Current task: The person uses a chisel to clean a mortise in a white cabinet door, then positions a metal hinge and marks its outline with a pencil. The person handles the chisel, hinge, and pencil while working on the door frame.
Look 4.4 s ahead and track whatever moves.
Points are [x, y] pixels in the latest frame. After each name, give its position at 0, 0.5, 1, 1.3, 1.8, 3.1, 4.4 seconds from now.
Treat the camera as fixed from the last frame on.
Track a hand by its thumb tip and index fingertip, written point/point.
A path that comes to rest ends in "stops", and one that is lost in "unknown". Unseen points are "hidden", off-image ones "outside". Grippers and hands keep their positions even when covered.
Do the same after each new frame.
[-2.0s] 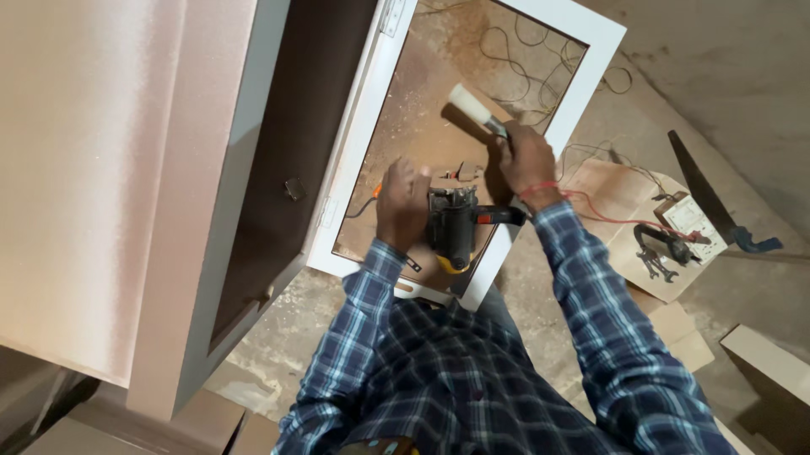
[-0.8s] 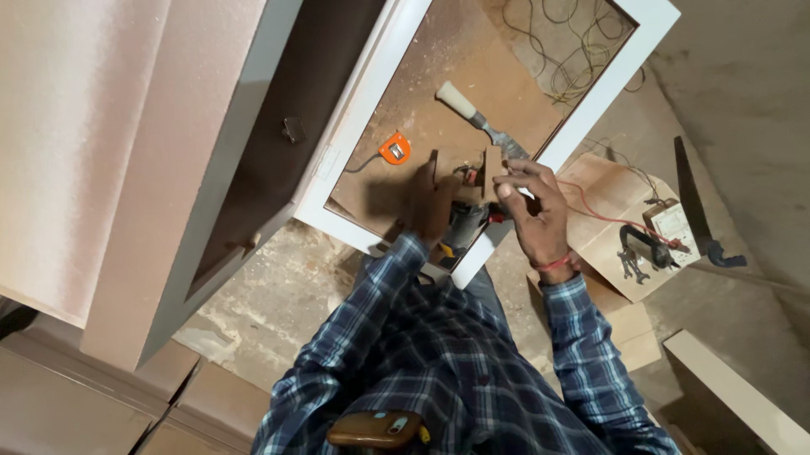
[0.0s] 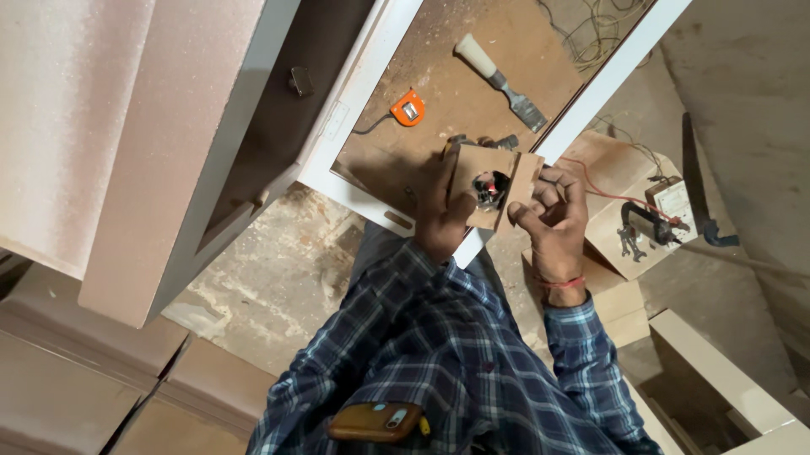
electric router with wooden base plate: [487, 188] [480, 194] [485, 199] [483, 199] [482, 199] [504, 211] [493, 196]
small wooden strip: [523, 187] [510, 198] [517, 208] [514, 208] [541, 195] [539, 218] [513, 43]
left hand: [469, 194]/[456, 152] [464, 183]/[467, 166] [463, 191]/[463, 162] [461, 192]/[464, 164] [461, 192]/[466, 162] [536, 176]/[524, 167] [511, 177]/[509, 154]
right hand: [515, 207]/[541, 173] [500, 213]/[532, 181] [491, 223]/[522, 211] [492, 221]/[519, 211] [550, 219]/[551, 212] [548, 242]/[530, 223] [483, 78]/[501, 61]

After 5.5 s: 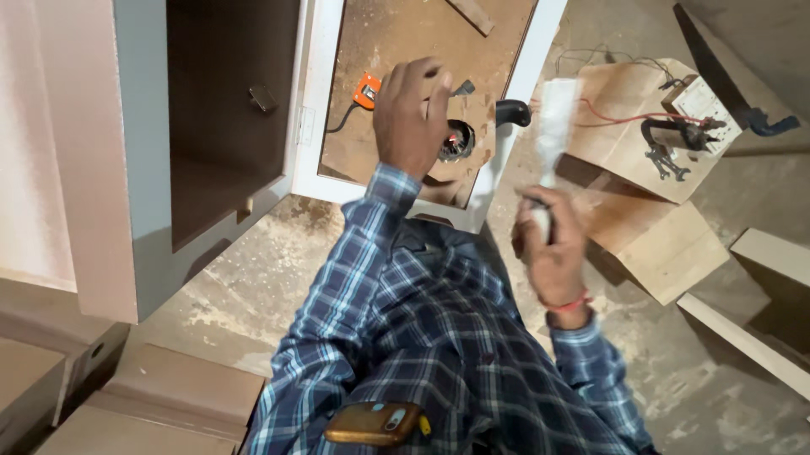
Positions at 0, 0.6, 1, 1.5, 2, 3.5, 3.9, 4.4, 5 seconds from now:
wide chisel with cream handle: [548, 171] [498, 192] [497, 173] [499, 168] [533, 148] [500, 156] [505, 151] [510, 156] [544, 166]
left hand: [445, 82]/[434, 70] [443, 93]/[440, 110] [437, 91]/[436, 109] [443, 97]/[438, 113] [439, 99]/[435, 115] [440, 96]/[435, 110] [441, 95]/[436, 113] [462, 100]/[455, 103] [451, 91]/[449, 98]
right hand: [522, 215]/[522, 192] [503, 220]/[505, 190] [500, 213]/[499, 186] [505, 207]/[504, 180] [532, 184]/[536, 153] [509, 193]/[508, 169] [512, 178]/[512, 147] [516, 196]/[518, 169] [542, 195]/[549, 165]

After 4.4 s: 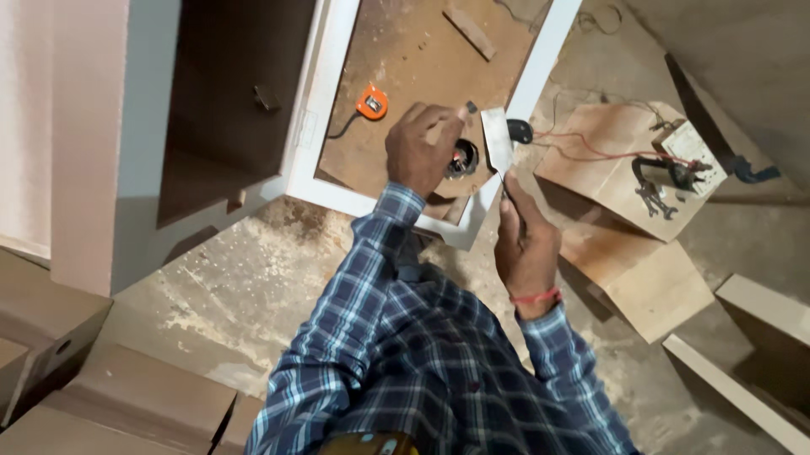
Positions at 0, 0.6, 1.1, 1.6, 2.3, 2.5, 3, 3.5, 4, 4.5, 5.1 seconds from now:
wide chisel with cream handle: [504, 174] [536, 189] [491, 251] [491, 247] [497, 229] [497, 242] [503, 242] [510, 205] [507, 221] [510, 198] [511, 191]
left hand: [461, 116]/[454, 120] [451, 107]/[449, 115] [446, 112]/[441, 122] [432, 121]/[431, 137] [436, 120]/[429, 132] [438, 119]/[432, 130] [446, 113]/[441, 124] [447, 105]/[439, 116] [456, 105]/[445, 119] [459, 104]/[446, 114] [461, 102]/[449, 110]
right hand: [507, 212]/[511, 186] [532, 214]/[541, 186] [495, 275]/[497, 245] [491, 270]/[494, 246] [493, 263]/[499, 239] [500, 257]/[502, 233] [504, 256]/[510, 231] [505, 236]/[508, 211] [510, 245]/[513, 220] [510, 226]/[515, 202] [507, 233]/[510, 211]

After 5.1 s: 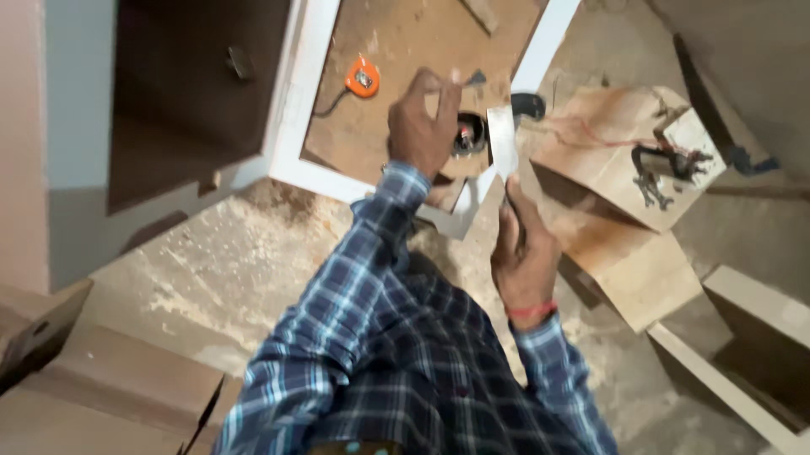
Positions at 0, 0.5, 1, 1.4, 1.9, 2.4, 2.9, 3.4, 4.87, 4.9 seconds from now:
wide chisel with cream handle: [509, 181] [502, 210] [508, 169] [502, 184] [507, 142] [500, 222] [502, 213] [505, 203] [493, 24] [490, 26]
electric router with wooden base plate: [467, 134] [467, 133] [466, 136] [466, 134] [467, 132] [469, 132] [469, 134] [468, 134] [479, 116] [478, 114]
left hand: [458, 80]/[444, 88] [459, 81]/[442, 90] [458, 81]/[443, 89] [460, 75]/[445, 93] [458, 76]/[444, 91] [458, 74]/[448, 92] [455, 82]/[446, 93] [454, 83]/[444, 96] [479, 63]/[474, 55] [475, 64]/[473, 47]
right hand: [503, 226]/[507, 202] [507, 228]/[510, 199] [507, 205]/[511, 176] [509, 200]/[512, 169] [509, 187]/[514, 159] [504, 234]/[511, 208] [499, 252]/[502, 225] [501, 232]/[506, 206] [513, 45]/[510, 17] [503, 41]/[500, 14]

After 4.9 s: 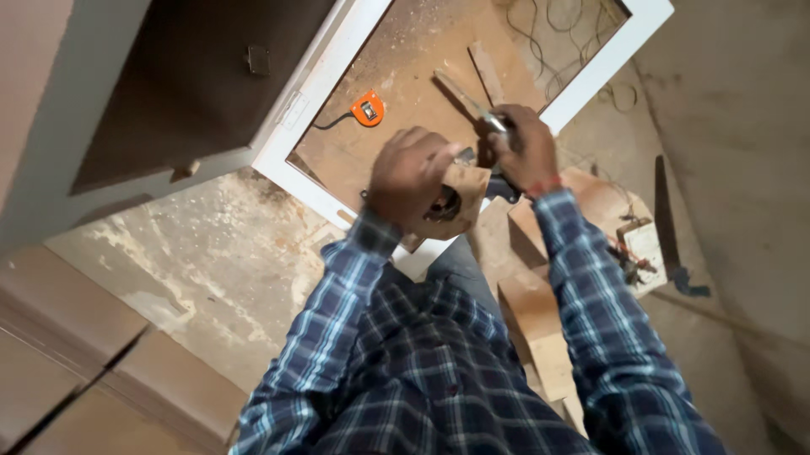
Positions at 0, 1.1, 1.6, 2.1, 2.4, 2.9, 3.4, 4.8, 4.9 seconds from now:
wide chisel with cream handle: [487, 118] [442, 106] stops
small wooden strip: [486, 73] [517, 150] [543, 194] [499, 99] [496, 83] stops
left hand: [453, 162]/[456, 147] [514, 161]/[489, 104] [545, 154]/[546, 140] [401, 230]/[405, 220] [310, 240]/[305, 230] [345, 163]/[348, 152] [348, 156]/[354, 151] [335, 197]/[328, 199] [332, 197]/[327, 201]
right hand: [495, 134]/[498, 111] [522, 177]/[534, 148] [543, 227]/[548, 196] [502, 109]/[515, 102] [500, 104]/[513, 94] [508, 224]/[511, 224] [394, 251]/[399, 240] [379, 229]/[375, 224] [375, 227]/[375, 221]

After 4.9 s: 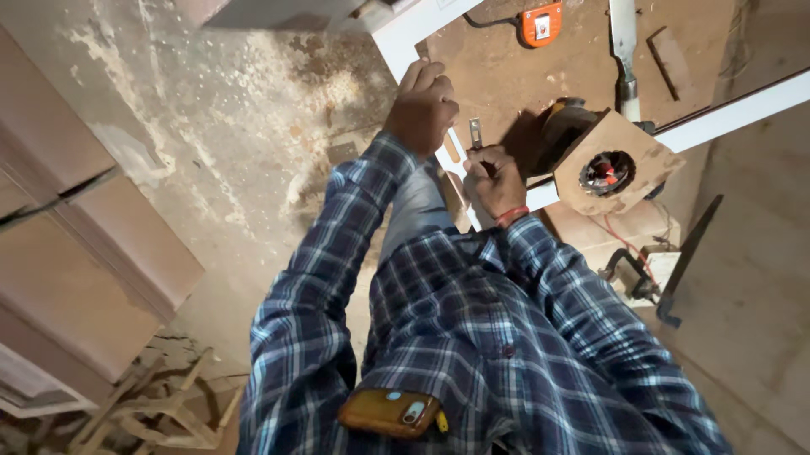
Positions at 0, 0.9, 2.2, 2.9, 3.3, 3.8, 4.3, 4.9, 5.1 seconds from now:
electric router with wooden base plate: [606, 171] [606, 171] [606, 171] [606, 171] [606, 171] [606, 171] [621, 135] [619, 148] [619, 148]
left hand: [452, 116]/[445, 119] [469, 154]/[400, 133] [475, 158]/[405, 139] [472, 157]/[403, 135] [475, 156]/[405, 136] [473, 156]/[406, 138] [470, 149]/[418, 133] [471, 151]/[409, 134] [472, 150]/[410, 132]
right hand: [468, 165]/[470, 159] [471, 187]/[467, 158] outside outside [776, 445]/[776, 421] [749, 169]/[746, 157] [633, 160]/[626, 160] [628, 162]/[626, 169] [621, 169]/[608, 183]

